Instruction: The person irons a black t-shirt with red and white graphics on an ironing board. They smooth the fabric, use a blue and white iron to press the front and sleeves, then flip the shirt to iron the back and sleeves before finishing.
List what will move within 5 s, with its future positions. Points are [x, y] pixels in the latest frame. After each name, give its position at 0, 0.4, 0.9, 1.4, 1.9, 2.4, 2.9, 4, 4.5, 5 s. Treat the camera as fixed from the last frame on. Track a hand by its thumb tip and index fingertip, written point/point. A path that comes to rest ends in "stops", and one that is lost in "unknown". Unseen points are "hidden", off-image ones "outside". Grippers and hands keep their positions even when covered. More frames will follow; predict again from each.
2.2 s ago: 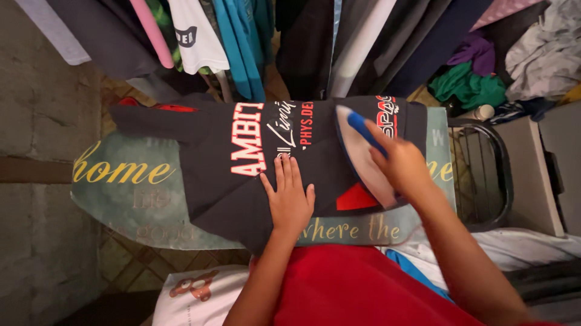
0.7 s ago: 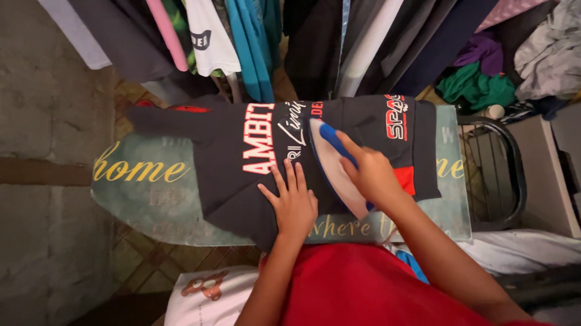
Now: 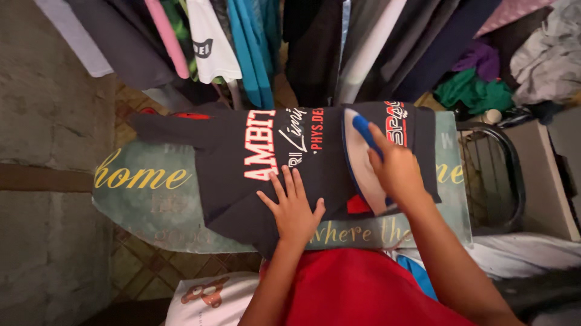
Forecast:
blue and white iron: [369, 161] [400, 183] [412, 170] [427, 164] [451, 189] [456, 191] [550, 181] [520, 190] [500, 203] [468, 195]
black t-shirt with red and white graphics: [292, 168] [292, 168] [292, 168] [292, 168] [292, 168] [292, 168] [292, 168] [303, 167] [304, 171] [287, 148]
left hand: [320, 200]/[292, 170] [321, 201]/[292, 170] [321, 200]/[292, 170] [322, 199]/[293, 170] [322, 200]/[293, 170] [322, 200]/[294, 171] [319, 198]/[290, 169] [236, 222]/[219, 196] [209, 241]/[204, 213] [189, 174]/[174, 150]
right hand: [370, 153]/[372, 124] [406, 172]/[409, 145] [395, 155]/[396, 127] [395, 144]/[397, 119] [414, 171]/[416, 143] [409, 173]/[412, 144] [511, 193]/[519, 199] [479, 204]/[508, 204] [484, 213]/[520, 213] [397, 186]/[390, 164]

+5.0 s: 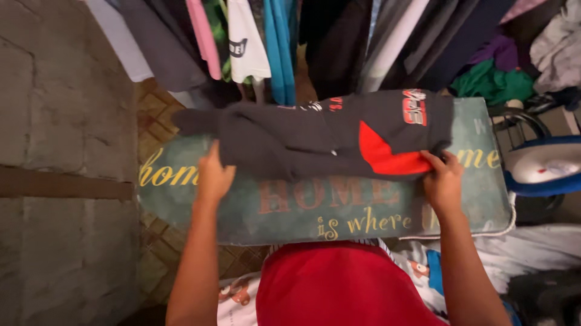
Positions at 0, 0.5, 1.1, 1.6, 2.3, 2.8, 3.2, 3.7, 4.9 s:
black t-shirt with red and white graphics: [322, 138] [130, 181] [209, 210] [299, 199] [352, 169] [369, 174] [372, 185] [373, 176] [349, 177]
left hand: [233, 162]/[219, 140] outside outside/[5, 219] [76, 140]/[83, 126] [251, 109]/[236, 91] [252, 226]/[247, 210] [126, 134]/[127, 132] [248, 228]/[244, 214] [354, 181]/[353, 144]
right hand: [433, 172]/[425, 150] [255, 193]/[242, 185] [363, 169]/[358, 140] [454, 163]/[465, 151] [450, 150]/[483, 151] [488, 174]/[497, 170] [503, 209]/[507, 212] [481, 177]/[500, 178] [468, 214]/[482, 197]

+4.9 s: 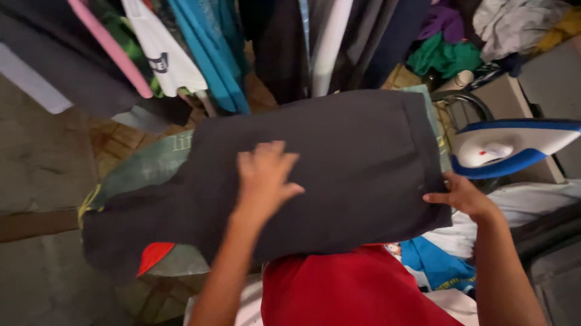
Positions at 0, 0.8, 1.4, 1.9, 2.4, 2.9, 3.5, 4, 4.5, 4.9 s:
blue and white iron: [504, 149] [542, 143] [518, 185] [262, 185] [204, 155] [229, 168] [234, 199] [216, 161] [277, 158] [300, 140]
black t-shirt with red and white graphics: [304, 179] [302, 179] [302, 179] [302, 179] [302, 179] [302, 176] [292, 184] stops
left hand: [299, 192]/[291, 155] [426, 229]/[437, 204] [343, 183]/[352, 170] [220, 198]/[187, 178] [219, 200]/[187, 180] [206, 162]/[191, 159] [202, 201]/[184, 196] [219, 178]/[197, 154] [223, 173]/[198, 155] [224, 173]/[200, 155]
right hand: [424, 196]/[437, 175] [502, 167]/[518, 158] [539, 192]/[544, 166] [277, 173]/[269, 143] [207, 141]/[191, 117] [250, 159]/[236, 133] [261, 194]/[248, 168] [231, 149]/[217, 123] [292, 147]/[284, 123] [304, 125]/[298, 100]

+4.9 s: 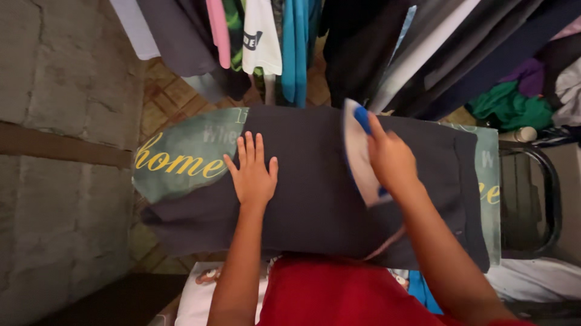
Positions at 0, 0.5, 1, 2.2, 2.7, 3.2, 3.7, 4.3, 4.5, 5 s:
blue and white iron: [365, 152] [401, 148] [435, 194] [440, 167] [469, 188] [468, 195] [397, 159] [284, 142] [289, 167] [320, 145]
black t-shirt with red and white graphics: [336, 186] [336, 186] [336, 186] [336, 186] [336, 186] [336, 186] [336, 186] [336, 186] [336, 186] [344, 195]
left hand: [273, 159]/[257, 135] [273, 160]/[256, 136] [273, 159]/[257, 134] [274, 159]/[258, 134] [273, 158]/[257, 133] [273, 158]/[257, 133] [269, 159]/[254, 137] [248, 156]/[239, 136] [248, 140]/[241, 119] [277, 93]/[263, 98]
right hand: [369, 138]/[371, 113] [412, 128]/[419, 107] [450, 180]/[460, 159] [457, 150]/[473, 126] [481, 176]/[490, 154] [481, 184]/[493, 162] [403, 152]/[404, 123] [282, 134]/[274, 104] [294, 166]/[281, 134] [326, 136]/[334, 110]

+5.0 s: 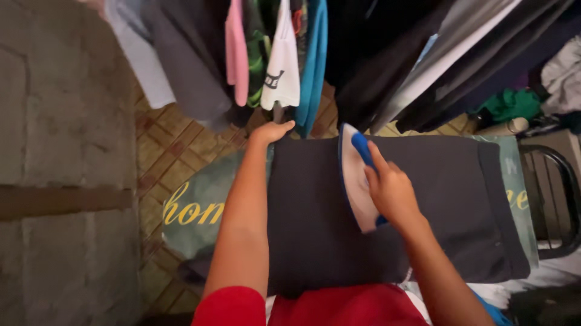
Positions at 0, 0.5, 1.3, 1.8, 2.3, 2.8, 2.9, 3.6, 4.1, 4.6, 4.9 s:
blue and white iron: [360, 178] [409, 221] [536, 248] outside outside [411, 249] [387, 245] [358, 211] [385, 191] [391, 228] [413, 206]
left hand: [295, 122]/[278, 127] [303, 130]/[311, 115] [353, 178]/[359, 175] [473, 283]/[488, 251] [412, 216]/[430, 202] [343, 193]/[354, 171] [334, 187]/[341, 166] [330, 183]/[313, 181] stops
right hand: [366, 169]/[371, 143] [424, 212]/[430, 187] [563, 247]/[572, 221] outside outside [446, 240]/[433, 222] [413, 235]/[406, 215] [375, 199]/[375, 186] [409, 176]/[408, 164] [413, 223]/[414, 208] [440, 195]/[434, 184]

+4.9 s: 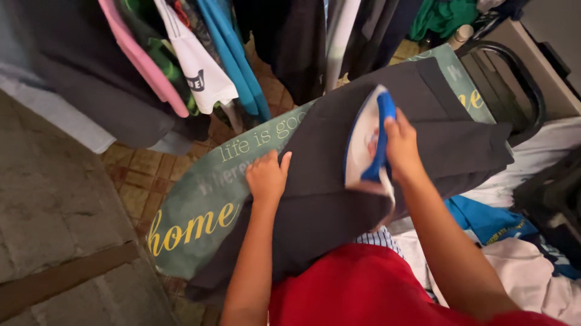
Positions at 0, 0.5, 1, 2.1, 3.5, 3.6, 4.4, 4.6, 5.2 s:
blue and white iron: [370, 140] [394, 150] [414, 184] [453, 137] [510, 165] [509, 161] [443, 119] [457, 153] [456, 114]
left hand: [288, 153]/[275, 162] [289, 152]/[274, 164] [288, 152]/[275, 160] [379, 140]/[380, 114] [322, 127]/[307, 123] [310, 127]/[302, 114] [394, 151]/[393, 122] [396, 149]/[393, 121] [410, 164]/[394, 121]
right hand: [388, 119]/[381, 112] [416, 131]/[408, 122] [434, 174]/[436, 157] [476, 116]/[469, 106] [518, 170]/[529, 146] [515, 164]/[525, 142] [450, 106]/[458, 86] [464, 147]/[475, 118] [463, 103]/[469, 84]

